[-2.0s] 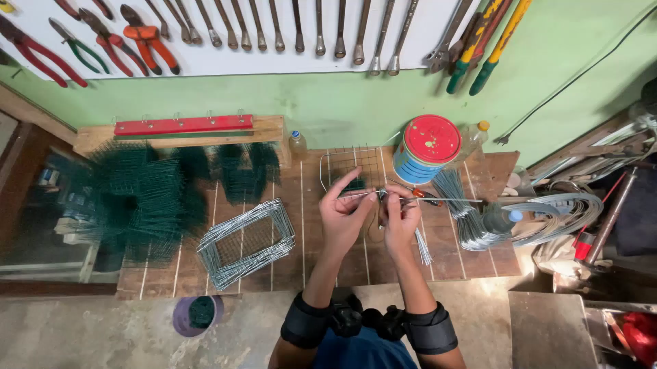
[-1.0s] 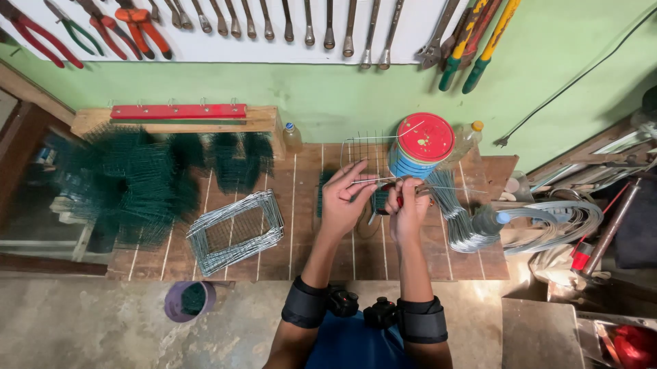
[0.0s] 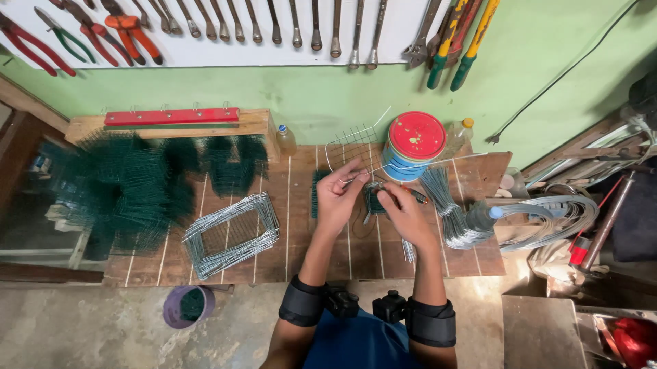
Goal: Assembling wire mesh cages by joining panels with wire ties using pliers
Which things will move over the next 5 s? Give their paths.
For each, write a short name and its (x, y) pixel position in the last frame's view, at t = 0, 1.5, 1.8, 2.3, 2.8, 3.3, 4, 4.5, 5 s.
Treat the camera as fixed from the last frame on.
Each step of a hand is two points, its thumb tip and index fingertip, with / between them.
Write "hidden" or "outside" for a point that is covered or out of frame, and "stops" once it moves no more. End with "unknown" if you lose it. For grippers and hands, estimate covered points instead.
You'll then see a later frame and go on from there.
wire mesh panel with bent silver wire frame: (356, 153) (359, 175) (359, 166) (375, 177) (376, 177) (369, 168) (369, 176) (379, 180) (378, 176)
left hand: (363, 178)/(360, 158) (367, 185)/(367, 174) (365, 188)/(363, 170) (366, 195)/(372, 179) (369, 197)/(375, 180) (373, 193)/(374, 177) (366, 191)/(367, 171) (370, 191)/(375, 177) (374, 192)/(376, 175)
right hand: (380, 194)/(379, 194) (378, 191)/(374, 209) (375, 195)/(381, 186) (377, 200)/(379, 185) (375, 199)/(384, 190) (379, 191)/(381, 193) (375, 201)/(384, 192) (377, 204)/(385, 189) (381, 202)/(388, 195)

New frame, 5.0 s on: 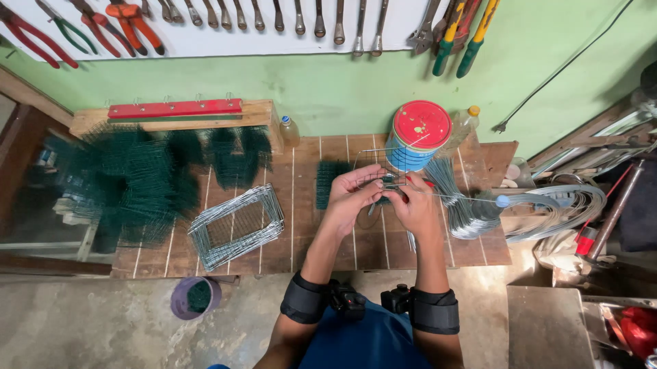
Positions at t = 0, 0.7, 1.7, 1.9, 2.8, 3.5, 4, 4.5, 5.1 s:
wire mesh panel with bent silver wire frame: (382, 167) (377, 162) (362, 156) (371, 159) (383, 165) (385, 160) (381, 158) (378, 163) (374, 178)
small pliers with red and black handles: (398, 190) (398, 191) (406, 195) (413, 188) stops
left hand: (379, 183)/(380, 166) (382, 181)/(382, 168) (374, 182)/(365, 163) (384, 186)/(374, 167) (371, 183)/(359, 159) (370, 186)/(353, 169) (369, 184)/(339, 179) (351, 180)/(328, 172) (361, 199)/(365, 187)
right hand: (386, 193)/(392, 186) (389, 187)/(394, 195) (382, 198)/(399, 195) (399, 176)/(399, 176) (405, 178)/(401, 175) (405, 178)/(405, 182) (397, 178)/(398, 186) (393, 180)/(395, 189) (395, 186)/(397, 194)

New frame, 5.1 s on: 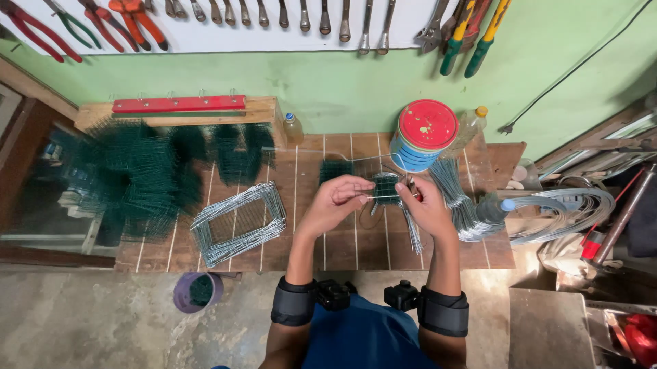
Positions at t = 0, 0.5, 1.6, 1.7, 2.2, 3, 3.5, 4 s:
wire mesh panel with bent silver wire frame: (377, 177) (356, 160) (360, 182) (362, 185) (359, 179) (366, 183) (368, 188) (362, 181)
small pliers with red and black handles: (412, 189) (384, 195) (377, 210) (376, 212) (389, 202) (391, 206) (390, 208) (382, 205)
left hand: (363, 199)/(367, 186) (363, 182)/(361, 159) (362, 188)/(366, 176) (358, 192)/(368, 180) (362, 198)/(354, 167) (363, 203)/(360, 173) (365, 207)/(364, 178) (362, 203)/(356, 175)
right hand: (397, 187)/(400, 195) (385, 198)/(376, 200) (376, 194)/(376, 212) (376, 194)/(377, 214) (373, 206)/(373, 192) (374, 212)/(374, 197) (375, 212)/(377, 205) (374, 206)/(376, 211)

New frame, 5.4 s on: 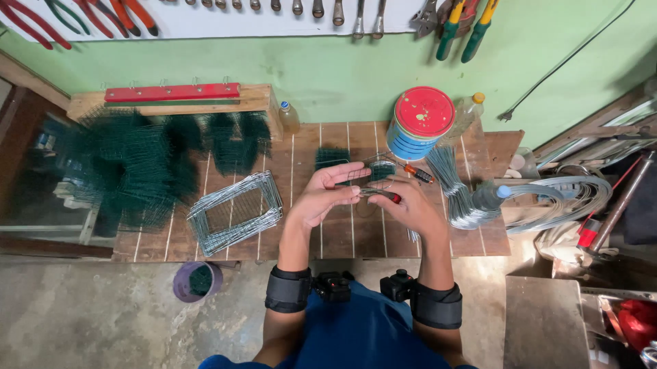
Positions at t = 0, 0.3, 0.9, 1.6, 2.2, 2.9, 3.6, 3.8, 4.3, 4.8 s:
wire mesh panel with bent silver wire frame: (365, 172) (363, 171) (352, 161) (358, 157) (361, 153) (372, 158) (372, 168) (372, 170) (363, 168) (364, 162)
small pliers with red and black handles: (386, 195) (386, 194) (381, 190) (373, 187) (404, 187) (416, 180) (413, 190) (413, 193) (407, 187) (408, 181)
left hand: (356, 191)/(363, 165) (357, 190)/(363, 164) (355, 184)/(354, 160) (359, 174)/(359, 161) (361, 179)/(359, 156) (370, 195)/(366, 164) (360, 187)/(361, 174) (360, 189)/(361, 176) (353, 190)/(353, 177) (354, 184)/(354, 169)
right hand: (370, 200)/(371, 187) (370, 199)/(371, 187) (369, 194)/(373, 183) (369, 181)/(370, 192) (383, 188)/(390, 182) (401, 170)/(403, 179) (393, 182)/(398, 192) (394, 185)/(398, 194) (388, 180)/(391, 189) (387, 173)/(392, 184)

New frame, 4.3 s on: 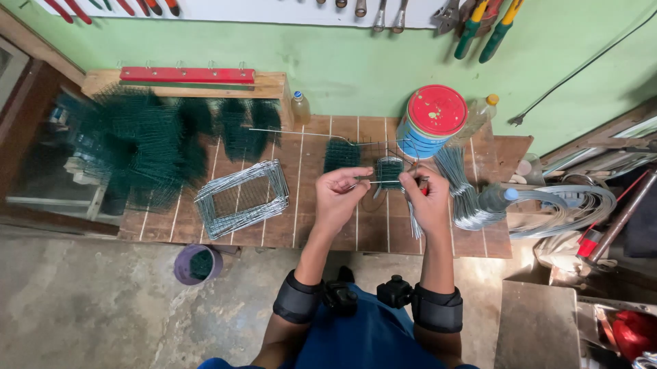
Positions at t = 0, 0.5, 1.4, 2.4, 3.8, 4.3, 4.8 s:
wire mesh panel with bent silver wire frame: (378, 163) (380, 157) (397, 148) (375, 153) (344, 158) (361, 161) (362, 157)
small pliers with red and black handles: (421, 184) (423, 179) (434, 170) (410, 178) (387, 186) (399, 187) (405, 182)
left hand: (366, 184)/(368, 171) (368, 178)/(369, 163) (389, 177)/(389, 153) (365, 170)/(364, 159) (341, 175)/(342, 165) (352, 179)/(352, 169) (358, 178)/(360, 167)
right hand: (402, 177)/(404, 185) (402, 170)/(405, 180) (419, 160)/(426, 178) (392, 168)/(394, 178) (370, 175)/(372, 184) (384, 177)/(386, 188) (389, 175)/(403, 192)

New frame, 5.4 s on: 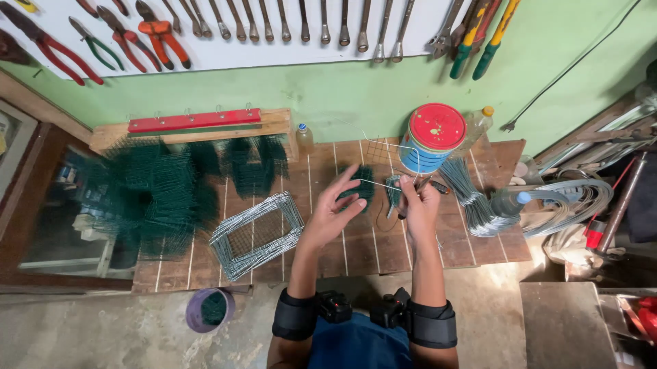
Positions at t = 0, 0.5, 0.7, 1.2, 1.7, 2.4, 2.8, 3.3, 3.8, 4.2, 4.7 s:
wire mesh panel with bent silver wire frame: (387, 164) (366, 166) (363, 165) (358, 167) (360, 170) (362, 180) (363, 183) (365, 181) (362, 180) (370, 190) (371, 208)
small pliers with red and black handles: (407, 199) (393, 191) (389, 192) (383, 197) (389, 201) (396, 209) (390, 217) (389, 216) (388, 214) (414, 206) (414, 206)
left hand: (363, 204)/(355, 167) (366, 195)/(366, 172) (362, 190)/(361, 170) (354, 185)/(353, 170) (356, 190)/(358, 172) (365, 199)/(369, 185) (367, 202)/(371, 190) (366, 201)/(370, 187) (359, 199)/(359, 181) (356, 207)/(364, 187) (350, 208)/(364, 207)
right hand: (405, 178)/(399, 186) (384, 177)/(383, 191) (380, 178)/(375, 187) (369, 180)/(377, 199) (365, 205)/(364, 191) (373, 205)/(381, 214) (375, 203)/(379, 204) (375, 203)/(379, 204) (378, 197)/(378, 196) (408, 186)/(406, 186) (399, 188)/(398, 181)

